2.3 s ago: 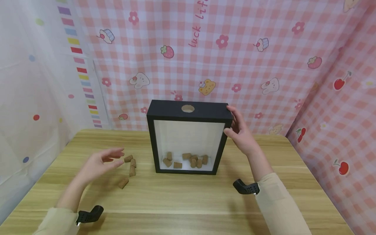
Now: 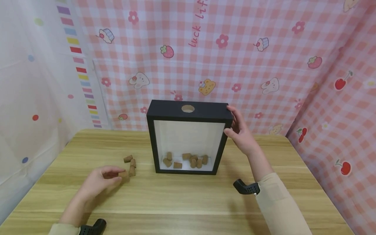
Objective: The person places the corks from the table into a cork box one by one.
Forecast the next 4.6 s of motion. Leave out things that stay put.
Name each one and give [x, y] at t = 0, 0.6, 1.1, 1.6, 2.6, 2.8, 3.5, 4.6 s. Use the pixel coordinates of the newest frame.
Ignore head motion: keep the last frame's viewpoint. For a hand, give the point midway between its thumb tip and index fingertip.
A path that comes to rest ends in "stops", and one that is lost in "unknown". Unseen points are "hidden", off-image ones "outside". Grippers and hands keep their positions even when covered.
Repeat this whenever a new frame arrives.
brown cork: [123, 175] [124, 142] [145, 120] [172, 107] hidden hidden hidden hidden
left hand: [126, 172] [125, 141] [144, 119] [170, 104] [184, 101] [177, 101] [138, 105] [127, 147]

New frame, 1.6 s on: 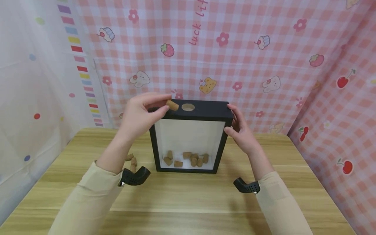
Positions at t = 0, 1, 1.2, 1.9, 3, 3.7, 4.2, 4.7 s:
left hand: [170, 103] [185, 99] [177, 99] [138, 104] [128, 145] [132, 153] [131, 154] [127, 150]

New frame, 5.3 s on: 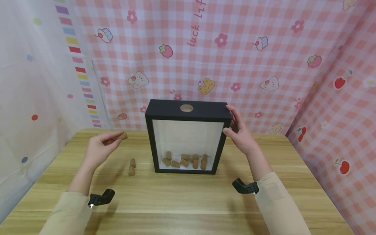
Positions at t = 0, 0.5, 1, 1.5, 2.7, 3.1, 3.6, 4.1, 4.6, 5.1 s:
brown cork: [123, 136] [127, 120] [139, 102] [168, 103] hidden hidden hidden hidden hidden hidden
left hand: [124, 135] [128, 121] [139, 104] [166, 104] [183, 102] [168, 101] [139, 110] [134, 139] [133, 158] [135, 164]

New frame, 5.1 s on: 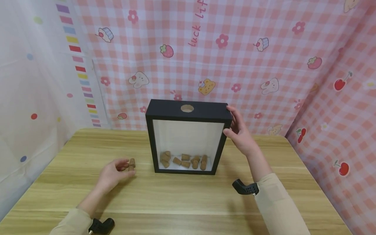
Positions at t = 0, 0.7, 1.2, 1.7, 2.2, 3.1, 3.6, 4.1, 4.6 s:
brown cork: [132, 170] [130, 169] [127, 170] [126, 171] [124, 153] [139, 107] [172, 107] [188, 105] [186, 124]
left hand: [134, 164] [133, 166] [130, 167] [129, 168] [126, 150] [139, 109] [170, 108] [185, 104] [189, 103]

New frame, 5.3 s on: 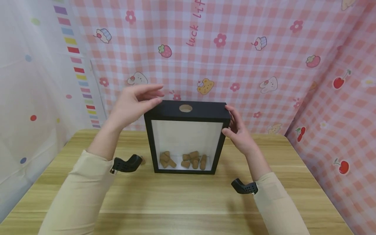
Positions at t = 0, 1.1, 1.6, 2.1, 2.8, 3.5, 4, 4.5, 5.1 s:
brown cork: [143, 161] [143, 161] [143, 161] [141, 162] [138, 164] [128, 145] [122, 120] [144, 102] [182, 102]
left hand: [162, 94] [140, 135] [143, 153] [144, 160] [141, 162] [131, 143] [124, 120] [144, 102] [180, 100]

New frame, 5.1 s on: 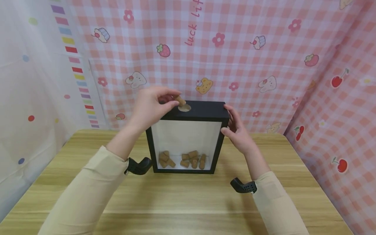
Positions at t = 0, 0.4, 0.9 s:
brown cork: [180, 101] [184, 145] hidden
left hand: [179, 99] [185, 99] [155, 105]

